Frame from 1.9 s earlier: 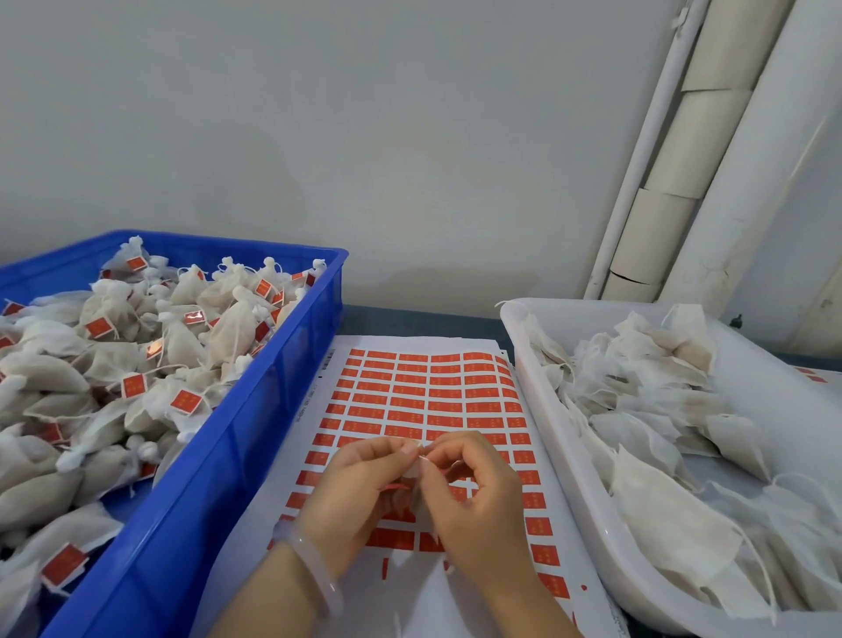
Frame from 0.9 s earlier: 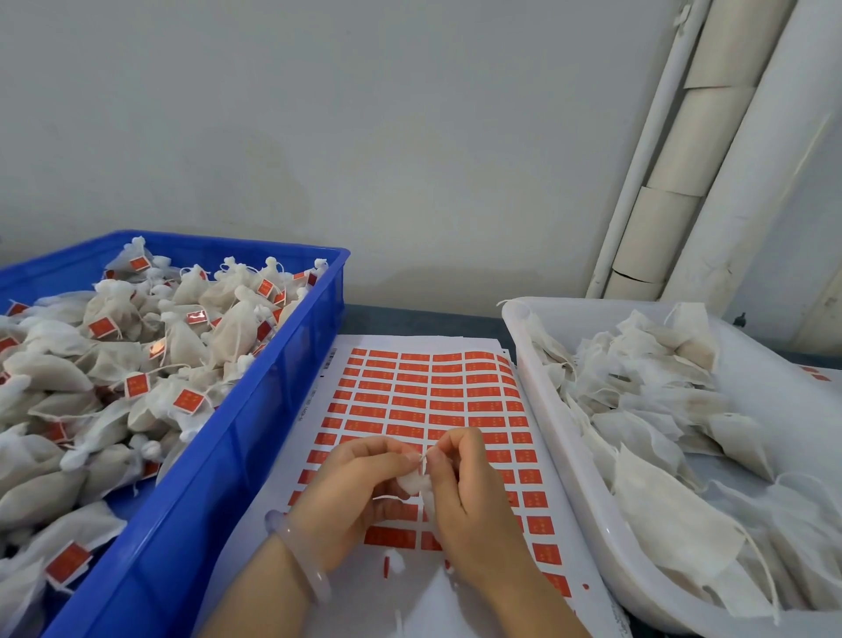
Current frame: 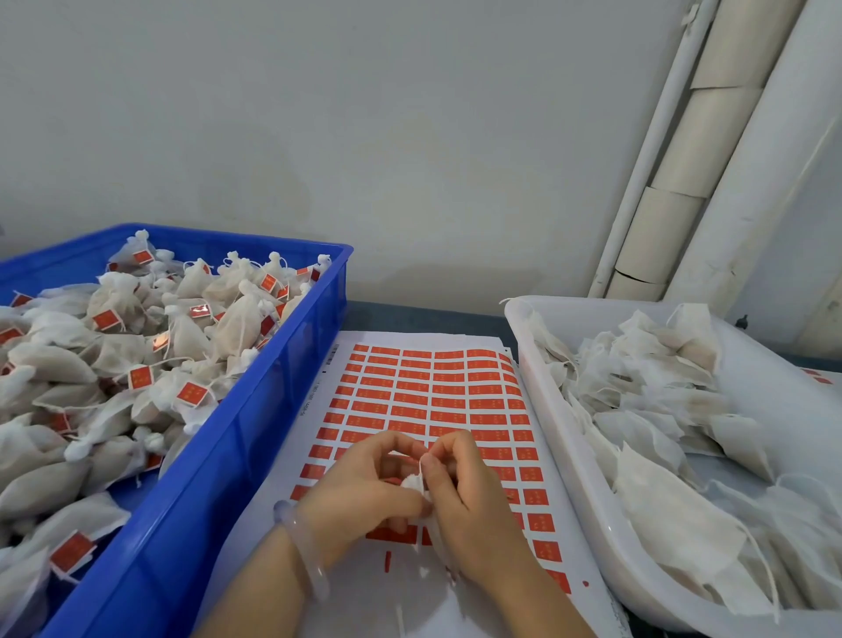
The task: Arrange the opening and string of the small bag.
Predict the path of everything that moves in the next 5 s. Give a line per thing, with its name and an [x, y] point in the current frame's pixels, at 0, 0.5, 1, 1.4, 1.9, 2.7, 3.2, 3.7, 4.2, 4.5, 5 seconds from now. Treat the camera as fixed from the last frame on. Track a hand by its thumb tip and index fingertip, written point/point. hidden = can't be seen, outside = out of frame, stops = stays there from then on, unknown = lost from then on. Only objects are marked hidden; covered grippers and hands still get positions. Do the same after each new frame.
small white drawstring bag: [418, 497] [420, 487] [417, 495] [421, 511] [425, 500] [428, 498] [423, 515] [423, 521] [422, 520] [413, 504] [422, 516]
left hand: [432, 510]/[431, 460] [433, 459]/[412, 429] [440, 506]/[433, 450] [417, 503]/[416, 460] [423, 503]/[414, 439] [427, 459]/[423, 453] [423, 464]/[433, 475] [423, 462]/[427, 474] [421, 460]/[431, 476] [413, 447]/[418, 467] [428, 461]/[431, 481]
right hand: [422, 447]/[423, 457] [433, 448]/[424, 452] [425, 447]/[424, 458] [414, 456]/[420, 468] [425, 450]/[429, 469] [435, 446]/[432, 456] [455, 442]/[445, 442] [475, 427]/[440, 428] [455, 427]/[436, 461] [455, 428]/[432, 460] [472, 418]/[472, 445]

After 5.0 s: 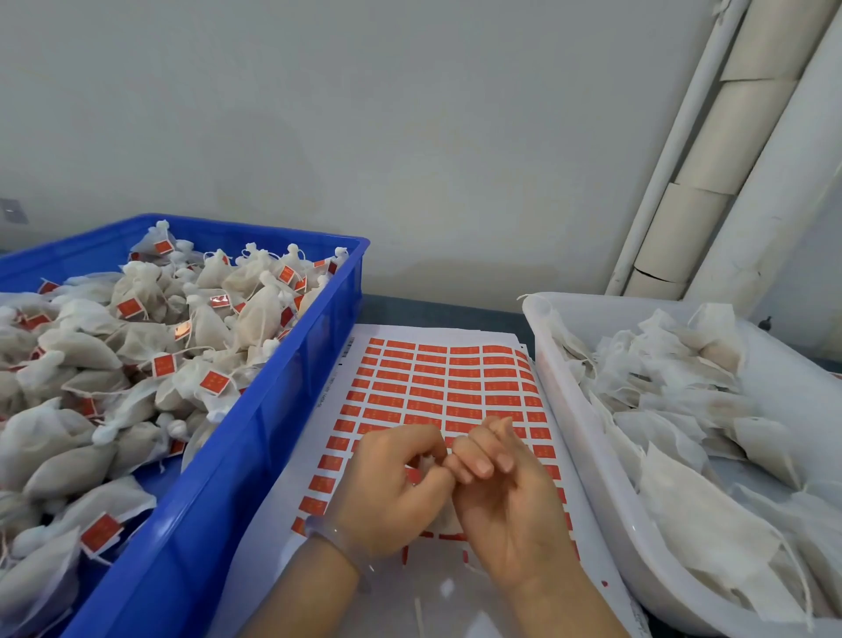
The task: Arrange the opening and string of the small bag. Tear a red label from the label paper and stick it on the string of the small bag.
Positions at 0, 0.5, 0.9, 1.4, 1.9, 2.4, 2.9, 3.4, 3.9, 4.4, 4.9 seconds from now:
small white drawstring bag: [442, 510] [432, 523] [434, 501] [335, 441] [340, 439] [345, 440] [344, 440] [342, 441] [340, 437] [389, 455] [413, 488]
red label: hidden hidden hidden [348, 517] [348, 517] hidden hidden hidden [352, 516] [462, 409] [472, 414]
left hand: [449, 456]/[451, 476] [450, 457]/[461, 468] [450, 451]/[454, 468] [319, 369]/[339, 392] [327, 363]/[330, 385] [325, 362]/[349, 378] [332, 368]/[338, 382] [331, 370]/[334, 381] [328, 366]/[332, 379] [395, 394]/[402, 403] [427, 414]/[429, 406]
right hand: [494, 415]/[495, 441] [498, 406]/[496, 431] [497, 406]/[504, 439] [442, 454]/[444, 451] [351, 553]/[335, 526] [332, 530]/[322, 516] [334, 537]/[328, 527] [333, 528]/[317, 515] [359, 466]/[353, 478] [478, 408]/[474, 409] [496, 406]/[508, 384]

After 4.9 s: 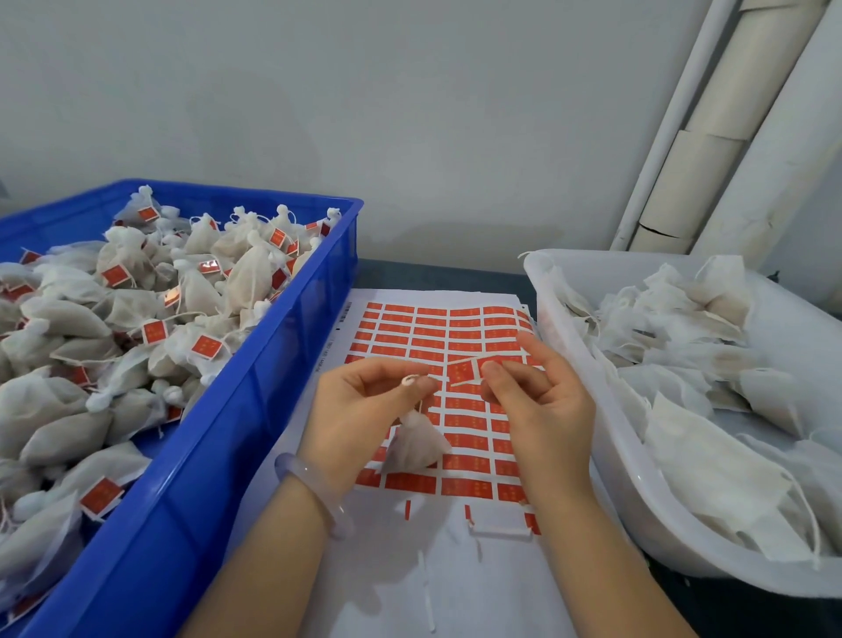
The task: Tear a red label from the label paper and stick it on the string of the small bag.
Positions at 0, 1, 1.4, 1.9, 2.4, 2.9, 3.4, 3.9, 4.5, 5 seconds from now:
small white drawstring bag: [414, 445] [420, 463] [421, 469] stops
red label: [472, 370] [466, 376] [446, 387] [442, 391] [440, 392] [439, 392] [444, 384] stops
left hand: [426, 371]/[428, 364] [443, 386]/[449, 354] [457, 407]/[469, 358] [463, 412]/[473, 357] [462, 410]/[471, 357] [465, 408]/[472, 354] [435, 373]/[424, 343] [440, 378]/[428, 359] [438, 381]/[444, 358] [436, 372]/[438, 360]
right hand: [497, 360]/[509, 338] [482, 368]/[478, 367] [455, 379]/[461, 372] [448, 379]/[458, 373] [449, 377]/[464, 373] [448, 379]/[465, 376] [460, 385]/[474, 360] [453, 378]/[472, 359] [450, 382]/[454, 371] [459, 382]/[468, 358]

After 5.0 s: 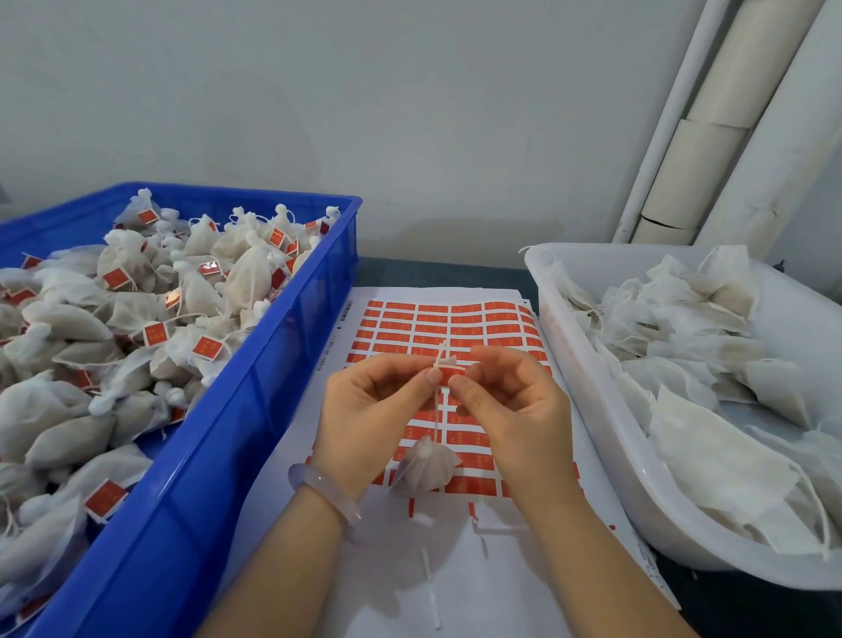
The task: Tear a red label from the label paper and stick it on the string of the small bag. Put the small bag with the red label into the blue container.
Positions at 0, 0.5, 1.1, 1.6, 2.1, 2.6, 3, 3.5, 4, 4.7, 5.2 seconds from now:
small white drawstring bag: [425, 467] [425, 468] [425, 470] [426, 469] [428, 474] [430, 474] [430, 473] [430, 473] [429, 470] [414, 461] [363, 305]
red label: [449, 375] [450, 375] [450, 375] [448, 376] [444, 380] [441, 383] [439, 382] [441, 382] [442, 380] [426, 373] [394, 251]
left hand: [437, 368]/[438, 356] [439, 371]/[443, 357] [437, 373]/[442, 358] [435, 366]/[441, 359] [443, 375]/[452, 370] [443, 381]/[446, 380] [442, 380]/[445, 381] [440, 381]/[443, 383] [441, 378]/[444, 376] [410, 360]/[411, 361] [347, 348]/[372, 357]
right hand: [460, 378]/[469, 354] [455, 372]/[473, 360] [462, 375]/[471, 355] [461, 377]/[473, 357] [446, 378]/[445, 366] [446, 386]/[439, 375] [441, 388]/[437, 373] [442, 389]/[439, 377] [441, 392]/[438, 378] [386, 462]/[396, 443] [369, 272]/[383, 271]

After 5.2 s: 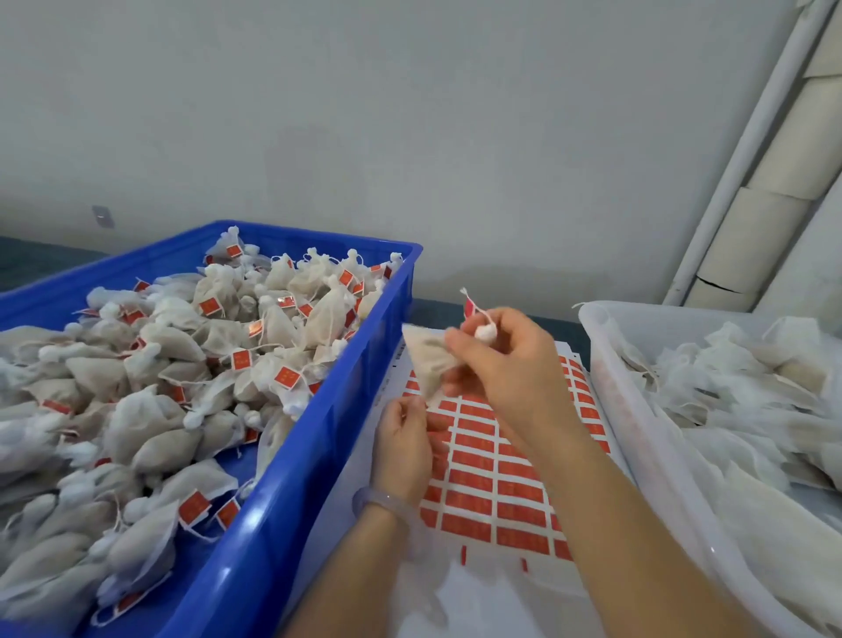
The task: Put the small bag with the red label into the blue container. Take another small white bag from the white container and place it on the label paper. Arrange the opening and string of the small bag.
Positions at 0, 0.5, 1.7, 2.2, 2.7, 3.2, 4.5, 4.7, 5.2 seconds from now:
small white drawstring bag: hidden hidden [703, 419] [689, 350] [494, 470] [483, 465] [485, 482] stops
left hand: [410, 389]/[430, 400] [430, 393]/[440, 396] [460, 411]/[458, 409] [479, 404]/[480, 405] [502, 434]/[491, 432] [519, 434]/[500, 412] [503, 432]/[501, 437] [501, 428]/[498, 438] [508, 441]/[496, 442]
right hand: [445, 325]/[458, 325] [423, 336]/[428, 325] [678, 390]/[676, 383] [706, 280]/[713, 265] [517, 400]/[520, 409] [523, 433]/[510, 429] [540, 426]/[534, 432] [545, 424]/[538, 431] [551, 423]/[539, 428]

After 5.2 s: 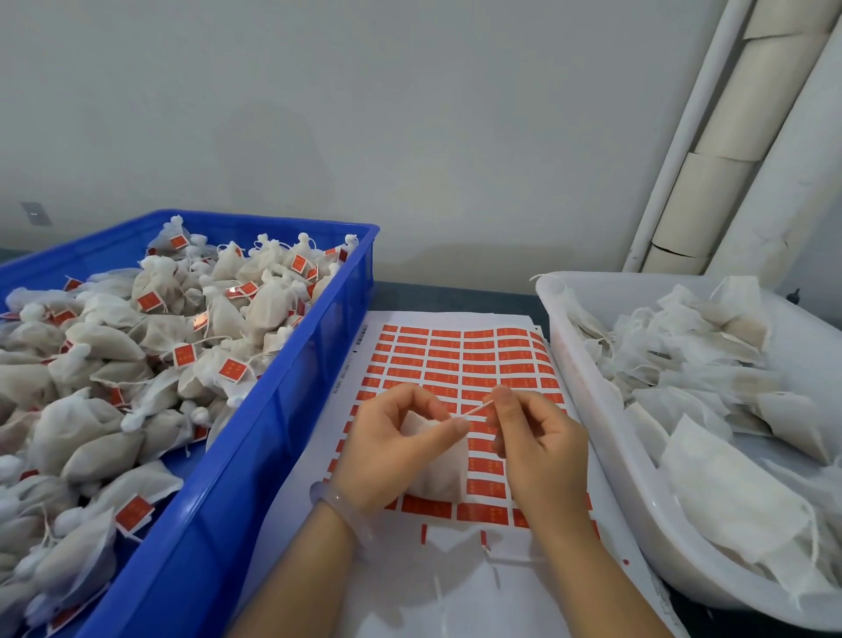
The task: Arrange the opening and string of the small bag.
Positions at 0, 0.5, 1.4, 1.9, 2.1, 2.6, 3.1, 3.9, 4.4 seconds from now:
small white drawstring bag: [439, 458] [433, 449] [430, 455] [435, 448] [439, 440] [433, 422] [459, 460] [452, 458] [466, 457]
left hand: [463, 415]/[450, 417] [455, 402]/[452, 406] [441, 403]/[445, 412] [441, 399]/[446, 405] [437, 383]/[441, 395] [440, 419]/[440, 397] [456, 424]/[446, 407] [444, 422]/[443, 431] [451, 415]/[458, 414]
right hand: [499, 393]/[490, 399] [474, 404]/[457, 405] [497, 394]/[490, 396] [502, 393]/[493, 395] [505, 392]/[488, 407] [461, 419]/[455, 424] [461, 420]/[455, 422] [448, 426]/[452, 427] [470, 413]/[463, 419]

